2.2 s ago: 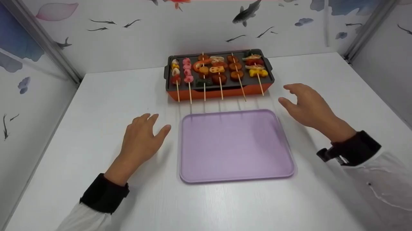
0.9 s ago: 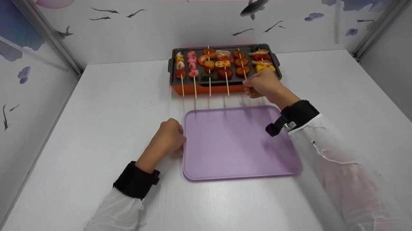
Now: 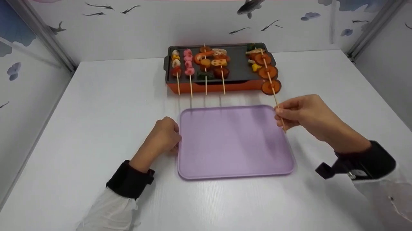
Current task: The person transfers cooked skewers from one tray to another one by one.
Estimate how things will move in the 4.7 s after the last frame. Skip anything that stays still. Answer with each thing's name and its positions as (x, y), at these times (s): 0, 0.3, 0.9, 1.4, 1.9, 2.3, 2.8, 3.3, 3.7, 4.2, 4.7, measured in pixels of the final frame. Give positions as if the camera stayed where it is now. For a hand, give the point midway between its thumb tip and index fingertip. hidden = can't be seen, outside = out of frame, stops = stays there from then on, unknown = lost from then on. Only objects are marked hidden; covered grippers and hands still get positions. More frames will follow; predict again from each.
skewer of three brown mushroom rounds: (271, 85) (284, 120) (282, 146) (277, 144) stops
skewer of peppers and tan slices: (256, 65) (256, 65) (256, 65) (256, 65) (256, 65) (256, 65) (256, 65) (260, 66) (260, 65) (265, 62) (273, 92)
right hand: (276, 114) (290, 148) (288, 173) (291, 170) (280, 130) (272, 94) (266, 82) (262, 83) (262, 81) (267, 84) (277, 119)

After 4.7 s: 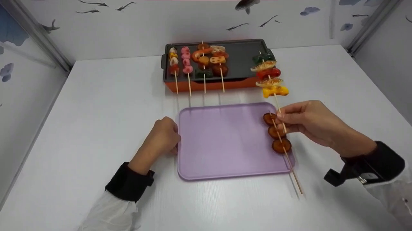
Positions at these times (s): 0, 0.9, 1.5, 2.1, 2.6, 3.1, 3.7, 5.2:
skewer of peppers and tan slices: (274, 90) (265, 147) (264, 152) (255, 151) stops
lotus root and mushroom skewer: (220, 65) (220, 65) (220, 65) (220, 65) (220, 65) (220, 65) (220, 65) (243, 114)
right hand: (277, 117) (270, 176) (270, 184) (265, 152) (243, 102) (230, 80) (224, 80) (248, 144)

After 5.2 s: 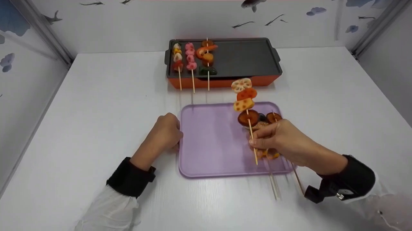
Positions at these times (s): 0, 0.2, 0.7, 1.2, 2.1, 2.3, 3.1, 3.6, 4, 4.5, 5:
lotus root and mushroom skewer: (247, 112) (244, 127) (240, 141) stops
shrimp and green pepper skewer: (208, 59) (208, 59) (208, 59) (208, 59) (208, 59) (208, 59) (208, 59) (210, 59) (211, 57) (210, 53) (216, 45)
left hand: (182, 138) (182, 138) (182, 138) (183, 138) (183, 137) (182, 139) (209, 80) (214, 77) (219, 75) (220, 71) (229, 75)
right hand: (251, 143) (251, 159) (247, 174) (254, 159) (293, 139) stops

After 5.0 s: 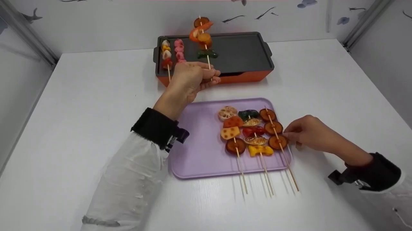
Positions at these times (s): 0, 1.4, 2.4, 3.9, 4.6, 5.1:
shrimp and green pepper skewer: (205, 40) (211, 129) (215, 140) stops
left hand: (219, 71) (227, 172) (228, 180) (195, 97) (192, 83) (193, 76)

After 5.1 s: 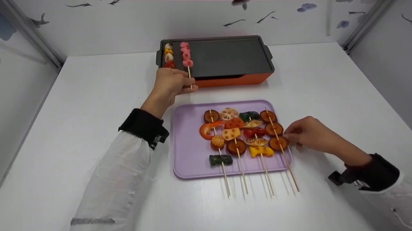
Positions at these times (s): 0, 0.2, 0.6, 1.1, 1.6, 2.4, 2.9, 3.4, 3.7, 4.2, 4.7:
pink meatball skewer: (188, 62) (190, 58) (192, 69) (192, 103) (199, 136) (197, 150) stops
left hand: (194, 79) (197, 79) (201, 96) (201, 133) (211, 169) (208, 181) (206, 178) (206, 177) (204, 174) (187, 142) (176, 97)

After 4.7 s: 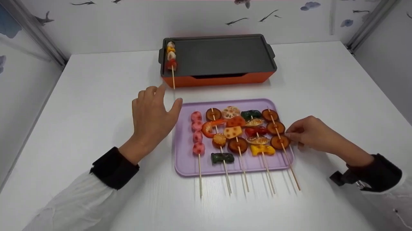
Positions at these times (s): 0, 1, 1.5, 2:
skewer of white balls and peppers: (172, 64) (173, 64) (179, 61) (184, 89)
left hand: (178, 95) (182, 80) (185, 86) (190, 117)

